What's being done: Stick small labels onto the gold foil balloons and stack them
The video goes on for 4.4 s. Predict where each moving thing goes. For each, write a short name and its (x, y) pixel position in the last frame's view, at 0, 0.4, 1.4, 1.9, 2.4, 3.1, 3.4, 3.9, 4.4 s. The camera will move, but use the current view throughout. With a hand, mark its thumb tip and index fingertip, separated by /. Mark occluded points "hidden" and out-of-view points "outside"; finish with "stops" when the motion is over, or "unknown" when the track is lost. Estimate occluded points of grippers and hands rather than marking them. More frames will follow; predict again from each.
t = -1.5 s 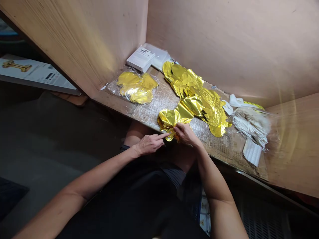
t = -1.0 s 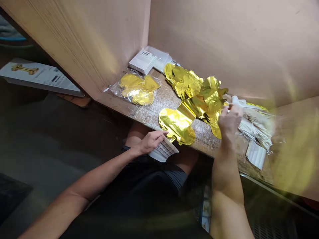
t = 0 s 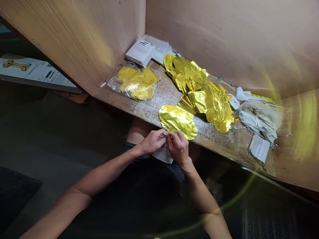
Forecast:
white label sheet: (163, 155) (162, 155) (164, 140) (165, 136) (167, 141) (169, 145) (168, 145) (167, 150) (163, 148)
gold foil balloon: (178, 119) (178, 119) (177, 117) (179, 115) (190, 107) (208, 93) stops
left hand: (213, 140)/(210, 143) (212, 141)/(212, 142) (206, 141)/(208, 142) (206, 140)/(209, 141) (210, 140)/(212, 141) (210, 130)/(207, 138) (211, 129)/(209, 134) (214, 134)/(210, 140) (213, 132)/(208, 138)
right hand: (216, 137)/(213, 136) (214, 139)/(211, 136) (220, 129)/(222, 134) (220, 128)/(224, 132) unknown

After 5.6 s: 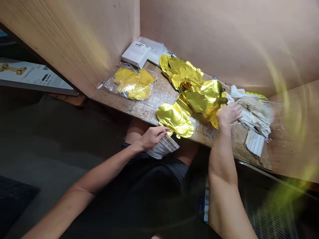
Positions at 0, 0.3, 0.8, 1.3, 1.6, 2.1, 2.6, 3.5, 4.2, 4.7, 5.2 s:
white label sheet: (163, 147) (163, 146) (163, 146) (157, 145) (163, 144) (162, 147) (159, 143) (156, 144) (162, 150) (161, 147) (160, 150)
gold foil balloon: (198, 101) (203, 97) (203, 97) (203, 97) (203, 97) hidden hidden hidden hidden hidden hidden
gold foil balloon: (175, 119) (175, 119) (175, 119) (176, 116) (176, 117) (203, 103) (195, 104) (195, 104) hidden hidden hidden
gold foil balloon: hidden hidden hidden hidden hidden (175, 121) (175, 121) (175, 117) (206, 97) (200, 96) (200, 96)
left hand: (212, 136)/(216, 134) (207, 126)/(210, 127) (205, 128)/(206, 131) (208, 136)/(211, 134) (210, 139)/(212, 139) (207, 129)/(210, 125) (203, 120)/(206, 121) (208, 135)/(211, 134) (210, 131)/(213, 128) (209, 128)/(212, 127) (208, 127)/(206, 133)

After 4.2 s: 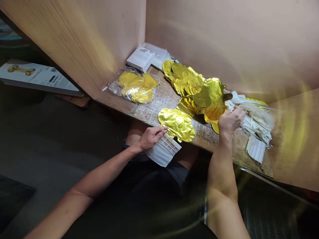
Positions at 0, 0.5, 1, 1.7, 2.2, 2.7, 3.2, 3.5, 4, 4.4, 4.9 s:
white label sheet: (163, 150) (163, 146) (162, 150) (164, 150) (162, 151) (162, 149) (158, 143) (168, 142) (167, 146) (163, 149) (160, 153)
gold foil balloon: (177, 123) (177, 123) (177, 123) (177, 123) (177, 123) (177, 123) (178, 117) (178, 117) (205, 98) (192, 95) (192, 95)
left hand: (212, 132)/(215, 129) (211, 129)/(213, 128) (210, 128)/(208, 134) (211, 129)/(206, 135) (209, 128)/(207, 135) (208, 127)/(206, 133) (209, 135)/(212, 133) (212, 140)/(213, 141) (214, 136)/(215, 137) (213, 137)/(212, 138) (209, 139)/(209, 141)
right hand: (269, 105)/(263, 106) (221, 136)/(217, 136) (221, 139)/(215, 138) (221, 139)/(218, 139) (217, 139)/(214, 136) (220, 137)/(218, 137) (220, 129)/(223, 132) (223, 127)/(225, 133) (274, 100)/(257, 106) (213, 133)/(211, 133) (220, 133)/(221, 137)

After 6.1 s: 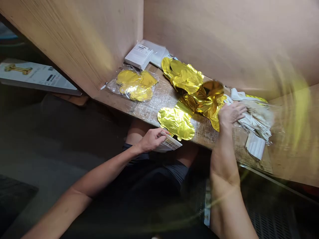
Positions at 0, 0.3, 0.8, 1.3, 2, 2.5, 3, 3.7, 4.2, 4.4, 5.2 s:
white label sheet: (168, 144) (165, 138) (167, 148) (162, 149) (154, 145) (161, 148) (161, 145) (159, 147) (155, 148) (153, 150) (157, 151)
gold foil balloon: (207, 100) (207, 88) (207, 88) (207, 88) (207, 88) hidden hidden hidden hidden hidden hidden
gold foil balloon: (176, 121) (176, 121) (176, 121) (176, 121) (177, 119) (192, 113) (200, 107) stops
left hand: (211, 139)/(215, 138) (209, 129)/(207, 132) (210, 130)/(205, 136) (210, 134)/(206, 135) (207, 139)/(204, 141) (213, 144)/(214, 143) (208, 130)/(203, 131) (205, 129)/(200, 129) (201, 129)/(196, 130) (204, 136)/(204, 135) (211, 145)/(217, 142)
right hand: (261, 103)/(252, 109) (219, 139)/(221, 132) (225, 143)/(229, 152) (221, 142)/(220, 142) (221, 130)/(223, 131) (244, 113)/(243, 120) (221, 141)/(218, 140) (224, 140)/(222, 134) (219, 143)/(217, 143) (224, 132)/(223, 134) (223, 129)/(226, 135)

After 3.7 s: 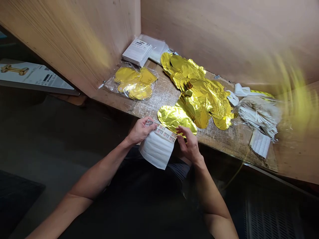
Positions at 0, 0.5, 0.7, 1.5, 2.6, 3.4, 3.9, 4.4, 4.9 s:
white label sheet: (158, 146) (154, 147) (153, 150) (157, 149) (161, 154) (154, 147) (156, 152) (165, 149) (162, 153)
gold foil balloon: (176, 119) (176, 119) (176, 119) (174, 118) (203, 97) (203, 97) (203, 97) hidden hidden
gold foil balloon: hidden hidden hidden hidden (177, 119) (176, 117) (175, 118) (205, 99) (205, 99)
left hand: (205, 127)/(200, 127) (201, 127)/(196, 128) (204, 134)/(204, 132) (212, 142)/(217, 140) (212, 132)/(210, 133) (209, 137)/(215, 129) (212, 142)/(215, 141) (213, 131)/(211, 131) (211, 127)/(208, 135)
right hand: (225, 138)/(222, 131) (220, 140)/(218, 141) (225, 129)/(224, 132) (224, 126)/(227, 132) (220, 139)/(215, 135) (225, 126)/(227, 129) (224, 125)/(227, 132) (241, 117)/(240, 118) (216, 134)/(213, 132)

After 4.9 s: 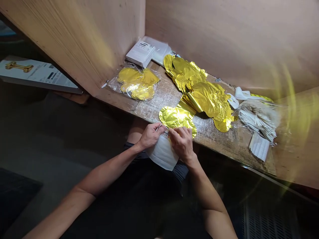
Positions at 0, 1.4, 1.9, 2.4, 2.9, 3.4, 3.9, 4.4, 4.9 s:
white label sheet: (163, 152) (157, 148) (162, 145) (162, 145) (168, 140) (164, 142) (165, 141) (167, 142) (168, 146)
gold foil balloon: (177, 118) (181, 120) (203, 104) (203, 104) (203, 104) (203, 104) (203, 104) hidden hidden
gold foil balloon: hidden hidden (176, 120) (176, 120) (176, 120) (178, 117) (177, 116) (205, 91) (207, 96)
left hand: (212, 128)/(209, 135) (214, 139)/(217, 138) (213, 130)/(211, 138) (214, 135)/(219, 137) (208, 134)/(212, 135) (209, 140)/(210, 141) (209, 139)/(210, 141) (213, 136)/(217, 135) (210, 128)/(205, 138)
right hand: (217, 134)/(214, 133) (234, 117)/(235, 124) (215, 134)/(212, 131) (216, 135)/(213, 136) (226, 131)/(227, 135) (225, 127)/(230, 132) (224, 128)/(226, 132) (277, 106)/(279, 108) (228, 139)/(228, 145)

